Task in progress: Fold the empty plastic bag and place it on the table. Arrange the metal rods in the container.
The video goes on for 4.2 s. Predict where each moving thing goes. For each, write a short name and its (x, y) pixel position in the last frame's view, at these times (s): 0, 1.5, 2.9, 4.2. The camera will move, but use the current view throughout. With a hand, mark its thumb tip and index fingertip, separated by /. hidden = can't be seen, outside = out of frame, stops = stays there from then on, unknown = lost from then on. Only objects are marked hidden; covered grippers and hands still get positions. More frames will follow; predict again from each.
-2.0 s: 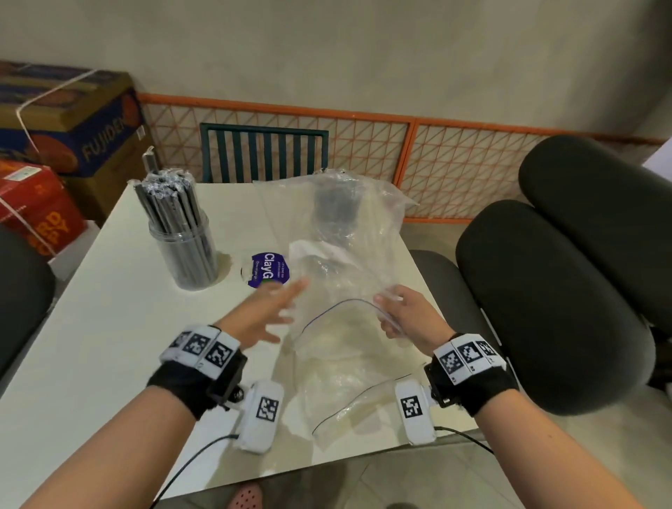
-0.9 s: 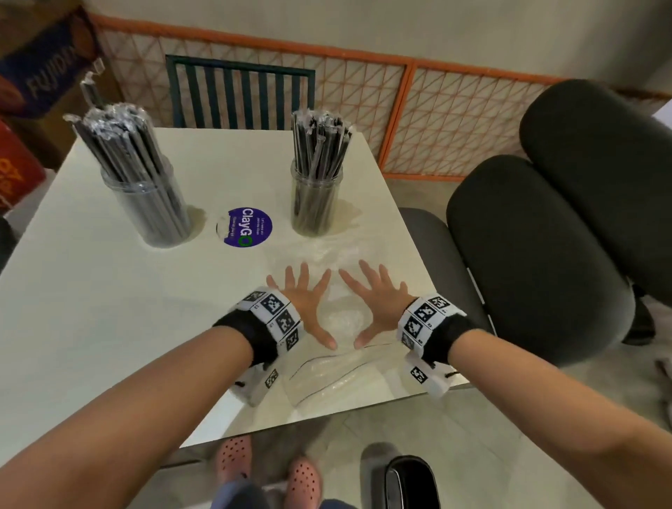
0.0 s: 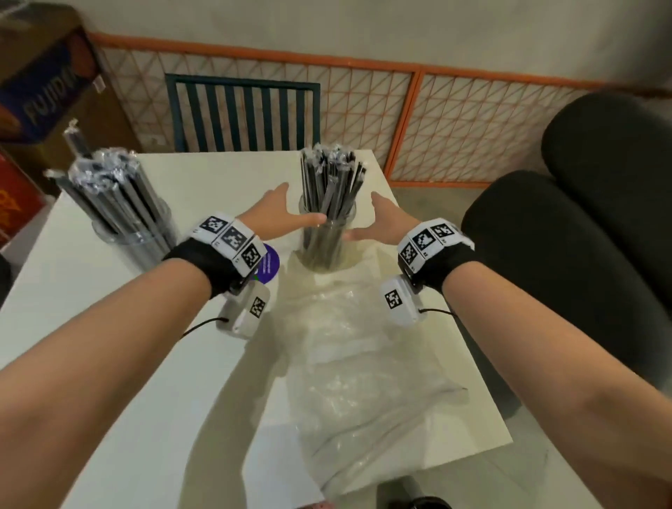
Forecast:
left hand: (325, 218)/(287, 184) (334, 190)/(344, 165) (331, 207)/(334, 176) (343, 218)/(333, 184)
right hand: (346, 236)/(375, 198) (340, 206)/(339, 179) (341, 210)/(336, 184) (333, 218)/(343, 176)

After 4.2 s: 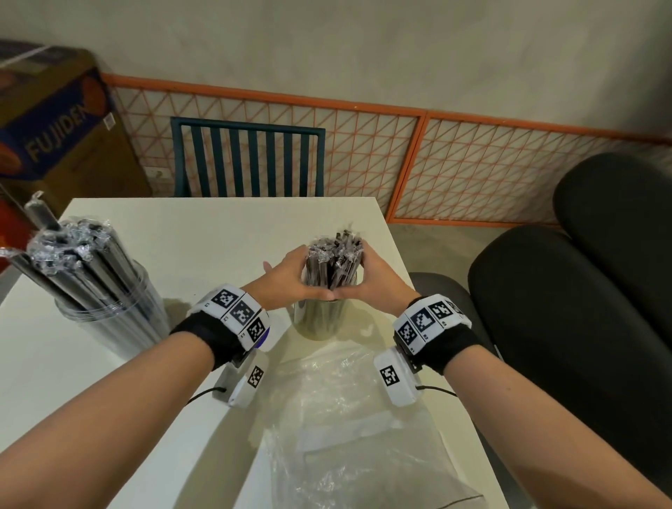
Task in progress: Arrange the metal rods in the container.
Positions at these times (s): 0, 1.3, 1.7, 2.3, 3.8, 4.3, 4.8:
left hand: (339, 292)/(330, 251) (344, 306)/(342, 251) (335, 256)/(339, 233) (329, 278)/(330, 250) (342, 291)/(334, 238) (341, 264)/(330, 235) (336, 280)/(325, 235)
right hand: (328, 290)/(341, 241) (333, 303)/(337, 243) (338, 270)/(344, 233) (336, 278)/(350, 235) (330, 292)/(332, 246) (330, 276)/(337, 235) (328, 292)/(339, 244)

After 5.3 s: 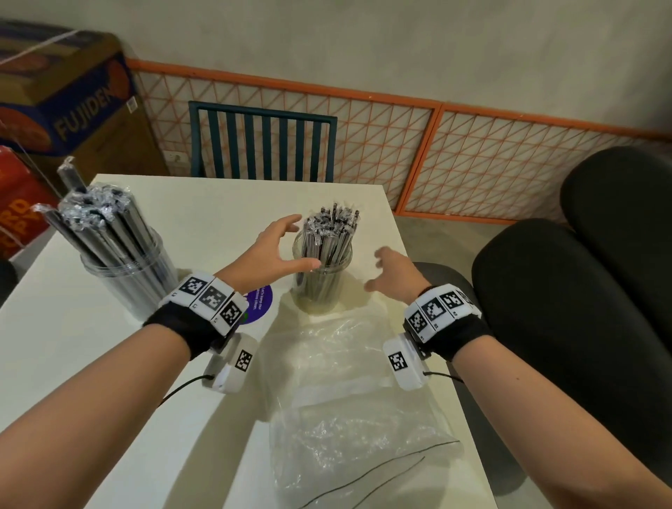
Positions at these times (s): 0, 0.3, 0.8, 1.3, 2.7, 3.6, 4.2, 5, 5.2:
thick bundle of wrapped metal rods: (120, 246) (120, 246) (120, 246) (113, 238) (106, 245) (101, 232) (97, 239) (104, 248) (111, 248)
left hand: (319, 260)/(302, 217) (228, 326)/(223, 317) (78, 259)/(52, 200) (87, 230)/(89, 181) (62, 249)/(103, 192) (91, 223)/(97, 177) (73, 222)/(86, 186) (80, 231)/(85, 184) (106, 245)/(97, 193)
right hand: (361, 285)/(372, 253) (298, 328)/(300, 313) (94, 271)/(157, 201) (98, 245)/(138, 187) (92, 269)/(144, 213) (84, 230)/(128, 182) (87, 251)/(132, 190) (116, 266)/(146, 204) (114, 263)/(140, 213)

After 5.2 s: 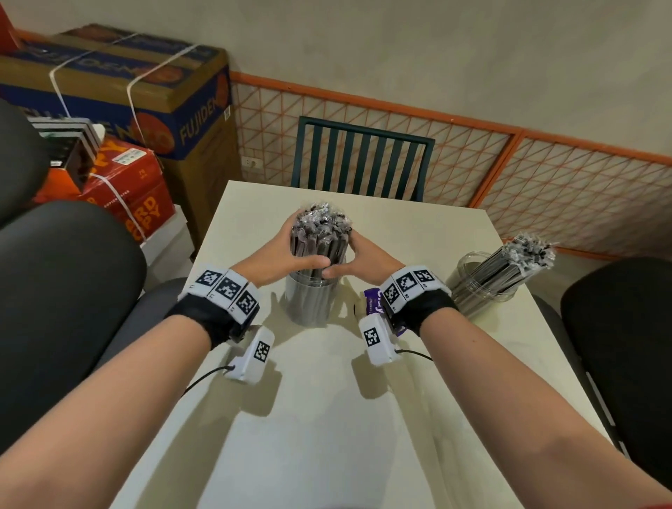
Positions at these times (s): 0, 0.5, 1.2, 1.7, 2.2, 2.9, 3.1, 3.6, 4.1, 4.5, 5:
left hand: (328, 259)/(306, 208) (301, 282)/(268, 249) (513, 295)/(480, 237) (518, 274)/(519, 248) (513, 266)/(497, 241) (518, 270)/(506, 246) (512, 289)/(500, 253) (490, 273)/(487, 249) (527, 267)/(499, 232) (531, 293)/(494, 226) (509, 258)/(508, 234)
right hand: (320, 274)/(329, 228) (349, 289)/(361, 246) (504, 299)/(531, 263) (506, 276)/(514, 244) (506, 277)/(501, 247) (506, 277)/(499, 248) (503, 290)/(498, 245) (499, 277)/(496, 241) (502, 274)/(501, 230) (501, 292)/(507, 232) (506, 267)/(503, 236)

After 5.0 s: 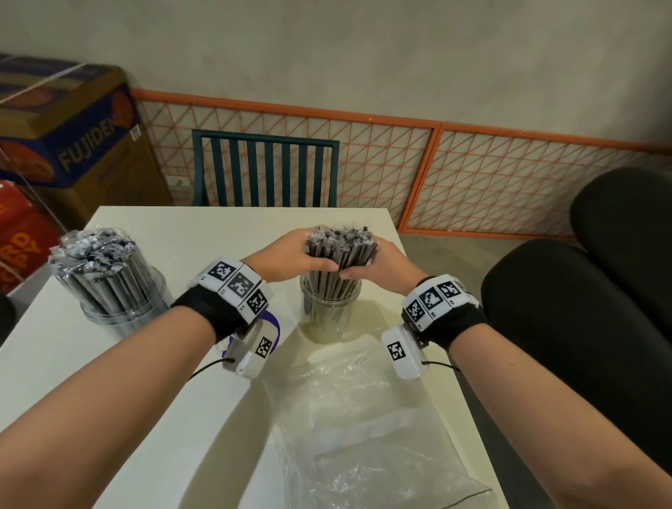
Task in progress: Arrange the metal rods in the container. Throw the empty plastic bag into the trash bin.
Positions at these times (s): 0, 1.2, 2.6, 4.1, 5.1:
clear plastic zip bag: (368, 432) (368, 432) (368, 432) (312, 501) (352, 444)
thin bundle of wrapped metal rods: (335, 275) (331, 283) (328, 290) stops
left hand: (337, 266)/(341, 239) (346, 295)/(341, 253) (278, 369)/(254, 385) outside outside
right hand: (340, 275)/(341, 241) (333, 296)/(340, 240) (408, 353)/(424, 333) (384, 436)/(383, 395) (358, 471)/(339, 435)

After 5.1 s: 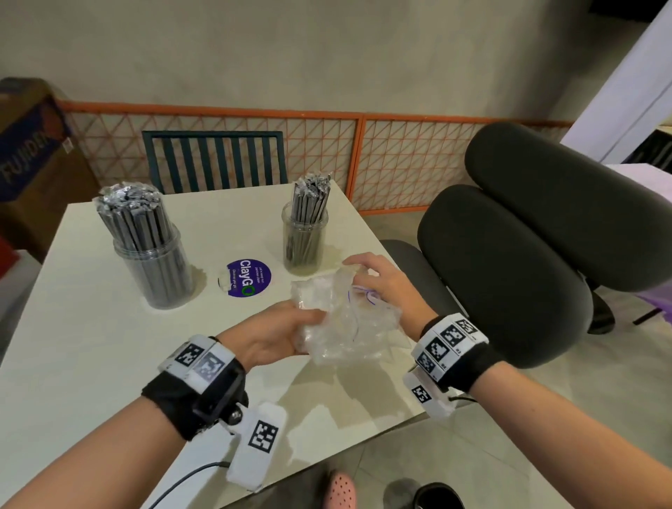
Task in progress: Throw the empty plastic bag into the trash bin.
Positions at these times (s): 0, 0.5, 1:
clear plastic zip bag: (344, 318) (331, 265) (335, 283)
left hand: (330, 318)/(339, 310) (326, 273)/(324, 264) (343, 284)/(357, 281)
right hand: (355, 280)/(340, 269) (331, 287)/(340, 255) (339, 297)/(343, 249)

